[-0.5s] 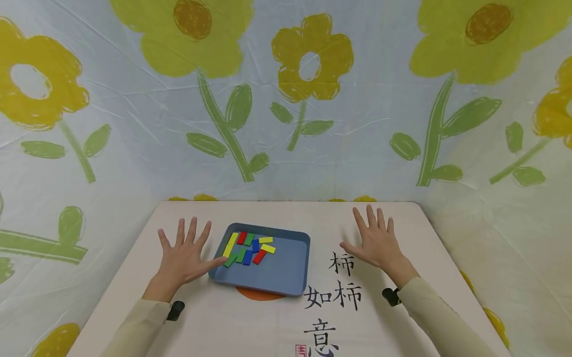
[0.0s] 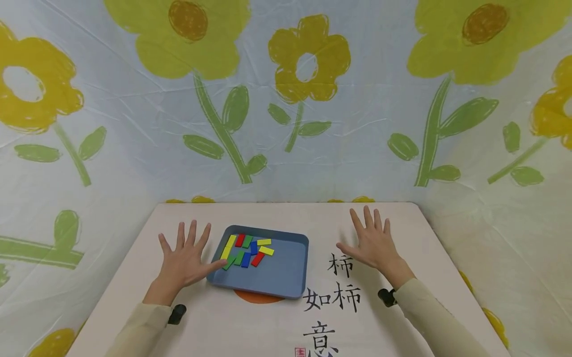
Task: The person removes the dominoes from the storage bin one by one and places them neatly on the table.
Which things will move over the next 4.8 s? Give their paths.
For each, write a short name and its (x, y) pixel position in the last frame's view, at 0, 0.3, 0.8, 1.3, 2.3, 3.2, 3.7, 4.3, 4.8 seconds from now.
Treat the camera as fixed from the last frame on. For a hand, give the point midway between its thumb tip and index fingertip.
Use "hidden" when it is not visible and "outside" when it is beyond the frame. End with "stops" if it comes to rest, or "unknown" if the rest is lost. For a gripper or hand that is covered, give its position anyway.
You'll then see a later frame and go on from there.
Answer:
yellow domino: (266, 251) (266, 251) (266, 251) (266, 251) (266, 248) (262, 251) (263, 252) (272, 242) (307, 227)
left hand: (216, 244) (217, 246) (228, 258) stops
right hand: (347, 229) (342, 228) (320, 228) (290, 227) (266, 250) (258, 253) (259, 256) (270, 245) (306, 228)

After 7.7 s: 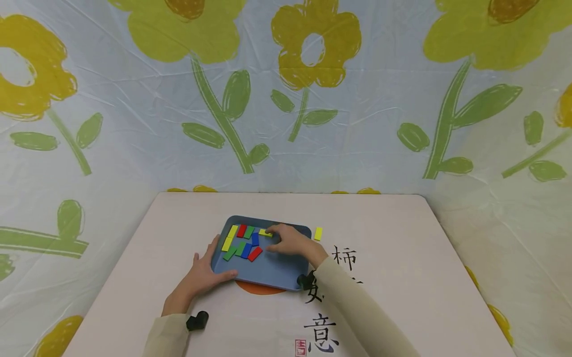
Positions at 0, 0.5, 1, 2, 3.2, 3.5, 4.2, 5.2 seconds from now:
blue domino: (255, 239) (255, 239) (255, 239) (255, 239) (251, 241) (253, 242) (274, 229) (326, 232)
right hand: (265, 242) (263, 244) (256, 244) (250, 241) (248, 245) (248, 246) (269, 231) (323, 234)

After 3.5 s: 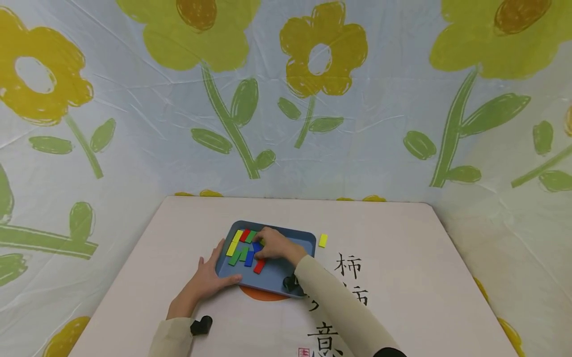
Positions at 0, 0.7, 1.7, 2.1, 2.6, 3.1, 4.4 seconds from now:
blue domino: (257, 247) (278, 234) (331, 238) stops
right hand: (253, 251) (274, 235) (328, 240) (329, 243) (327, 242) (328, 242) (326, 234)

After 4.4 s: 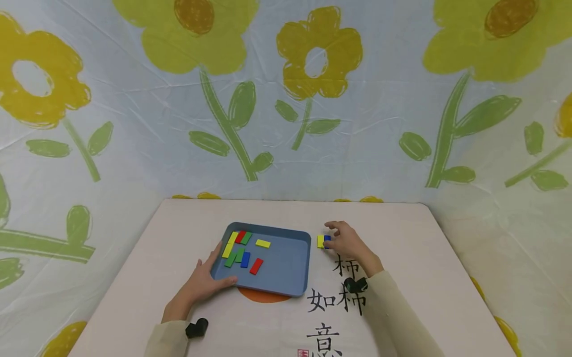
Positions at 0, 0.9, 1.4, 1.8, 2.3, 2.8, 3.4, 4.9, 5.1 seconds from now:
yellow domino: (263, 243) (263, 243) (263, 243) (261, 244) (258, 246) (260, 247) (280, 234) (335, 241) (335, 242)
right hand: (324, 235) (273, 236) (266, 244) (262, 250) (259, 247) (258, 249) (278, 236) (334, 242) (334, 244)

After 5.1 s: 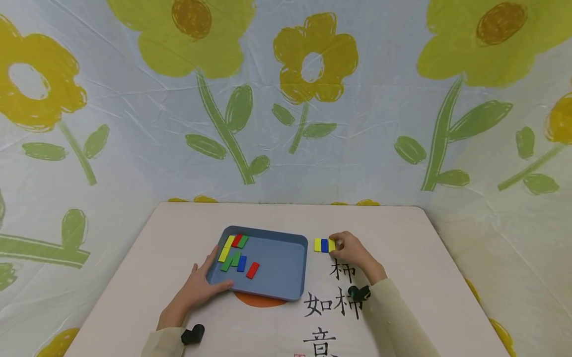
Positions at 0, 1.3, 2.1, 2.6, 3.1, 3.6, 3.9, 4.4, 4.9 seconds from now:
red domino: (252, 270) (252, 270) (252, 270) (251, 271) (255, 259) (256, 257) (256, 257) (256, 257) (272, 243)
right hand: (331, 247) (309, 232) (258, 248) (250, 266) (254, 259) (257, 253) (255, 257) (255, 260) (271, 245)

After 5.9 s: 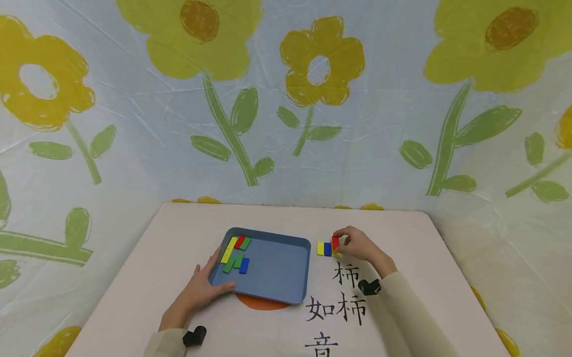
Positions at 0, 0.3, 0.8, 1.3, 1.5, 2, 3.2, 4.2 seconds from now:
right hand: (335, 245) (343, 251) (342, 253) (340, 251) (339, 247) (323, 232) (250, 252) (240, 266)

